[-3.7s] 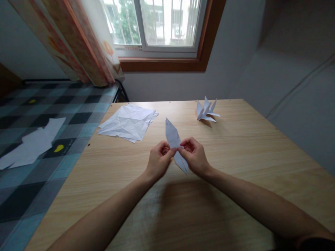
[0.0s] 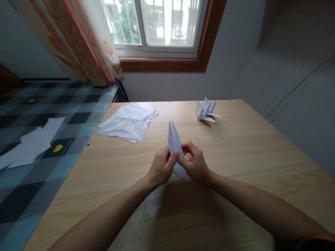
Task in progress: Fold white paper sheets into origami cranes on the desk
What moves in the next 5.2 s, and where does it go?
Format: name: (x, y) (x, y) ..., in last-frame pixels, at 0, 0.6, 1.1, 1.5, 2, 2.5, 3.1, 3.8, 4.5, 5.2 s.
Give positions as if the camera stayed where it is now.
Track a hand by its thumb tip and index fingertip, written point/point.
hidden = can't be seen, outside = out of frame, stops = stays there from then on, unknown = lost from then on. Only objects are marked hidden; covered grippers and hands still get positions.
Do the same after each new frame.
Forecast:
white origami crane: (176, 149) (173, 149) (175, 153) (171, 148) (168, 147) (174, 150) (175, 148) (177, 152) (173, 147) (177, 141)
left hand: (178, 152)/(181, 152) (175, 149)/(175, 150) (175, 148)/(170, 149) (170, 144)/(164, 145) (168, 143)/(157, 143) (166, 153)/(171, 144) (172, 152)/(172, 145) (175, 150)/(174, 151) (172, 149)/(171, 148) (173, 152)/(170, 141)
right hand: (175, 155)/(177, 152) (177, 149)/(180, 151) (176, 150)/(179, 145) (173, 159)/(173, 151) (175, 159)/(173, 142) (180, 152)/(174, 148) (178, 151)/(176, 151) (178, 150)/(181, 143) (180, 150)/(171, 148) (178, 149)/(184, 143)

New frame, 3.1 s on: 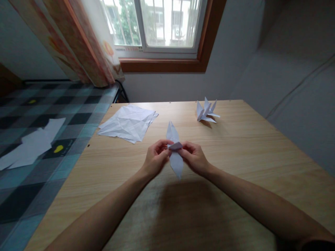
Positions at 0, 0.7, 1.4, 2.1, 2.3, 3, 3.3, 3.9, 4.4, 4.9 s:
white origami crane: (175, 149) (178, 152) (173, 147) (177, 141) (175, 143) (177, 141) (177, 142) (177, 142) (175, 149) (175, 153)
left hand: (172, 152)/(172, 146) (175, 151)/(174, 151) (172, 149)/(171, 148) (173, 152)/(170, 141) (175, 151)/(169, 141) (179, 153)/(178, 150) (180, 155)/(177, 150) (174, 149)/(168, 147) (176, 151)/(174, 145) (176, 150)/(177, 149)
right hand: (178, 151)/(176, 151) (178, 150)/(181, 143) (180, 150)/(171, 148) (178, 149)/(184, 144) (177, 152)/(180, 139) (175, 154)/(181, 152) (174, 158)/(180, 155) (178, 150)/(183, 144) (181, 151)/(180, 151) (181, 151)/(185, 148)

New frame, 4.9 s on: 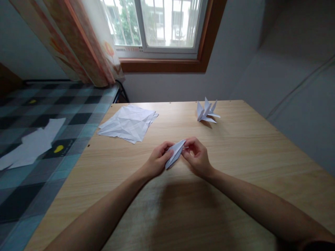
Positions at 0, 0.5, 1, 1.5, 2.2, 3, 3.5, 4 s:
white origami crane: (175, 153) (174, 158) (174, 158) (176, 154) (177, 152) (178, 153) (176, 140) (177, 137)
left hand: (176, 151)/(177, 150) (180, 157)/(175, 152) (180, 157)/(173, 153) (176, 152)/(171, 146) (182, 163)/(177, 162) (178, 155)/(176, 162) (161, 138)/(159, 142) (157, 136)/(150, 136)
right hand: (181, 151)/(185, 148) (181, 154)/(182, 155) (177, 153)/(179, 155) (179, 151)/(186, 154) (176, 166)/(182, 159) (179, 157)/(180, 156) (191, 136)/(196, 134) (196, 134)/(199, 131)

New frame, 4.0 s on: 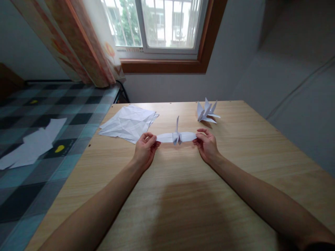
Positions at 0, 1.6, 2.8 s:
white origami crane: (177, 137) (197, 113) (197, 113)
creased white paper sheet: (129, 124) (128, 124) (181, 155)
left hand: (158, 136)/(150, 137) (144, 138)/(137, 133) (180, 177)/(184, 158)

